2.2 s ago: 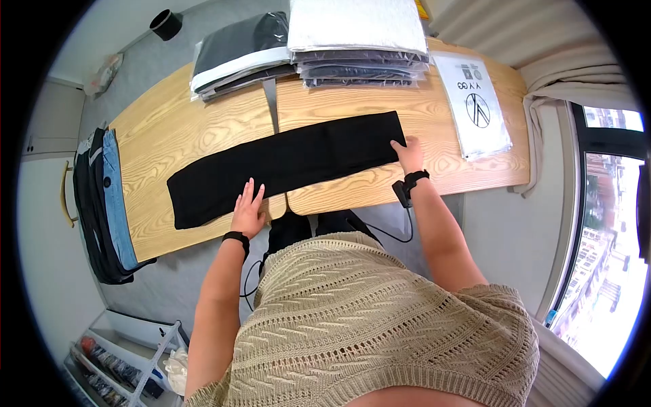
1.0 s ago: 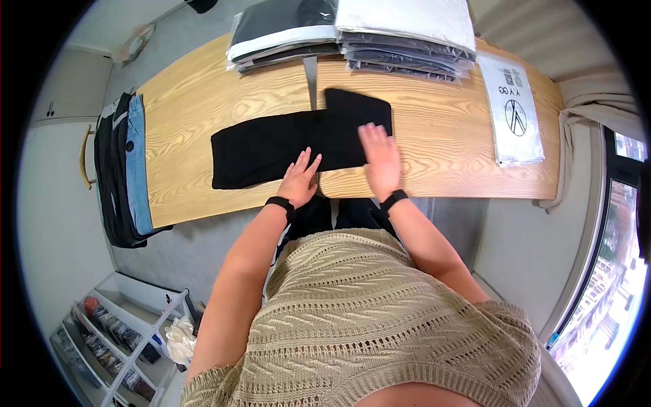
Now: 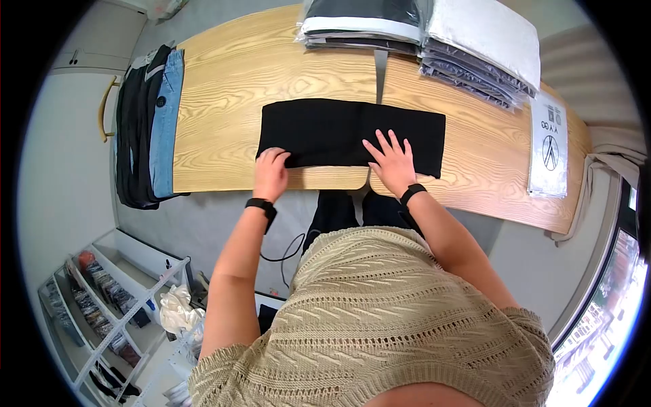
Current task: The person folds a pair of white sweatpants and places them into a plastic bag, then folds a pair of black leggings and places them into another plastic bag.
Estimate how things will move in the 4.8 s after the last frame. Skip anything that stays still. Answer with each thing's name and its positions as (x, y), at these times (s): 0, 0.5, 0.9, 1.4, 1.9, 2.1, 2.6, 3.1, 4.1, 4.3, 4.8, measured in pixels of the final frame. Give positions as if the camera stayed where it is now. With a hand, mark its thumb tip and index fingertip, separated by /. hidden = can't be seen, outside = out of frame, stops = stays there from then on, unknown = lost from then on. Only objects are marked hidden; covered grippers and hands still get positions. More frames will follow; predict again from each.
black leggings: (351, 134) (342, 131) (336, 129) (335, 130) (336, 131) (338, 131) (410, 131) (416, 141) (420, 146) (426, 146) (424, 141)
left hand: (284, 164)/(290, 153) (274, 150)/(275, 146) (278, 147)/(274, 147) (265, 150)/(255, 148) (277, 137)/(279, 133) (275, 134)/(275, 131) (402, 133)/(393, 118) (423, 165)/(431, 151) (395, 174)/(414, 159) (399, 171)/(417, 161) (406, 167)/(425, 149)

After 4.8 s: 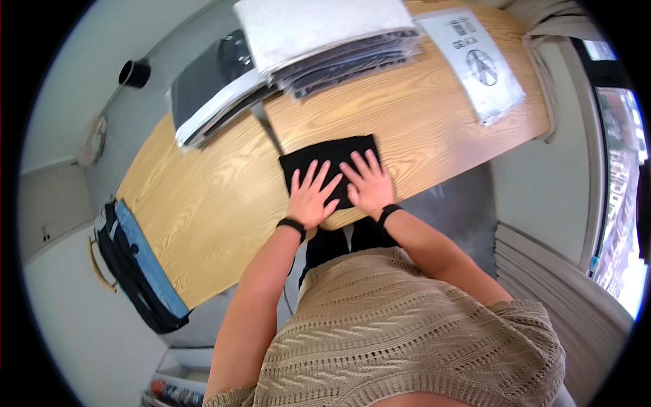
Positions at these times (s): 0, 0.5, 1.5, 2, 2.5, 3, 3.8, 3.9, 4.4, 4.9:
black leggings: (331, 171) (345, 165) (348, 163) (347, 165) (344, 169) (340, 173) (311, 193) (313, 189) (328, 168) (294, 192)
clear plastic bag with black logo: (476, 63) (476, 63) (475, 63) (470, 65) (465, 66) (483, 62) (247, 208) (234, 218) (217, 229) (209, 238)
right hand: (351, 183)/(344, 163) (416, 124)/(419, 107) (487, 83)/(490, 87) (474, 96)/(475, 98) (471, 98)/(472, 98) (506, 95)/(503, 95) (288, 220)/(289, 205) (326, 179)/(340, 166) (353, 159)/(354, 171) (318, 181)/(316, 167)

